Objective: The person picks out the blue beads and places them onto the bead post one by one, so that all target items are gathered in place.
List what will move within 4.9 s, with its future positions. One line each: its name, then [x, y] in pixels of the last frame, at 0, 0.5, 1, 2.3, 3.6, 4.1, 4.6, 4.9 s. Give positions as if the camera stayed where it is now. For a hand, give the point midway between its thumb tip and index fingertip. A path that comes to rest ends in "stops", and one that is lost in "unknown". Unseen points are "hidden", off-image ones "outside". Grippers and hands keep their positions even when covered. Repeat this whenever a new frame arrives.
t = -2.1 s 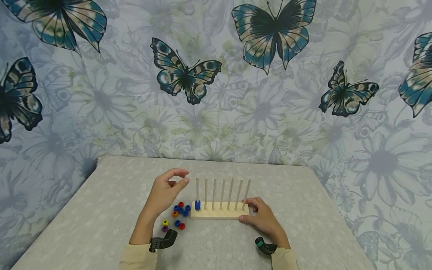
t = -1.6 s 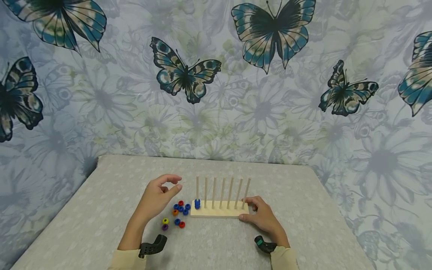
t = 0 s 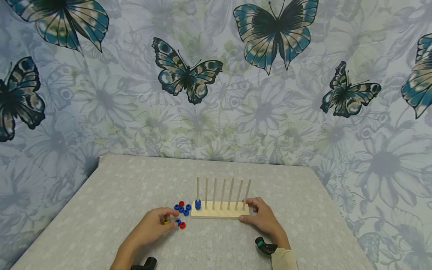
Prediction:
blue bead: [178, 221] [178, 221] [178, 221] [178, 221] [178, 209] [176, 203] [176, 194] [180, 187]
left hand: [173, 220] [174, 221] [175, 221] [174, 222] [173, 211] [172, 204] [172, 195] [176, 188]

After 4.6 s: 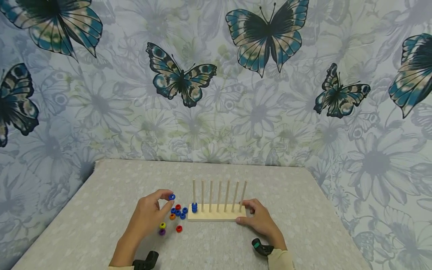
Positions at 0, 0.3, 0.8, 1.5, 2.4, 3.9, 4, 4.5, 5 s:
blue bead: [172, 197] [175, 190] [179, 182] [187, 176] [192, 176] [194, 180] [194, 180] [194, 180] [194, 202]
left hand: [168, 198] [172, 191] [176, 183] [184, 176] [188, 176] [190, 179] [191, 180] [191, 180] [186, 179]

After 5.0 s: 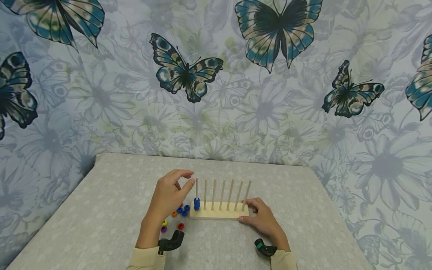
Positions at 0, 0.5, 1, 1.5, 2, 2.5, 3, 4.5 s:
left hand: [190, 177] [183, 182] [179, 190] [177, 199] [170, 202] [167, 205] [168, 207] [168, 208]

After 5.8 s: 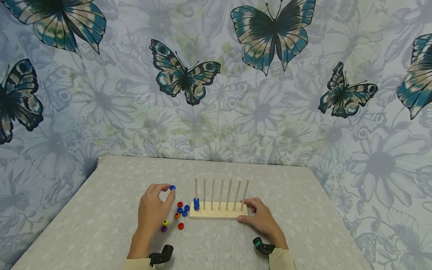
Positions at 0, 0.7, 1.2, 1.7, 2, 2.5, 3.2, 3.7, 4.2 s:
blue bead: [172, 187] [181, 176] [186, 174] [190, 174] [193, 175] [195, 176] [196, 178] [196, 197] [196, 197]
left hand: [168, 189] [177, 178] [182, 176] [185, 176] [188, 176] [190, 178] [190, 178] [186, 177] [186, 184]

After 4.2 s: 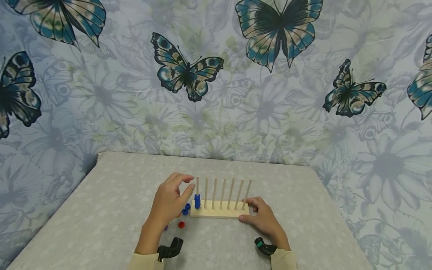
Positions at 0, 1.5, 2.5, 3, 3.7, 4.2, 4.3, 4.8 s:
left hand: [188, 183] [175, 198] [176, 206] stops

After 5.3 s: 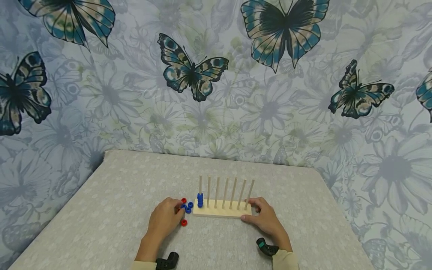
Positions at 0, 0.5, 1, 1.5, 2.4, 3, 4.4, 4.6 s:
blue bead: [184, 206] [183, 206] [183, 206] [184, 203] [184, 199] [183, 196] [187, 175] [187, 172]
left hand: [178, 207] [178, 208] [178, 207] [179, 204] [179, 200] [179, 197] [182, 177] [182, 173]

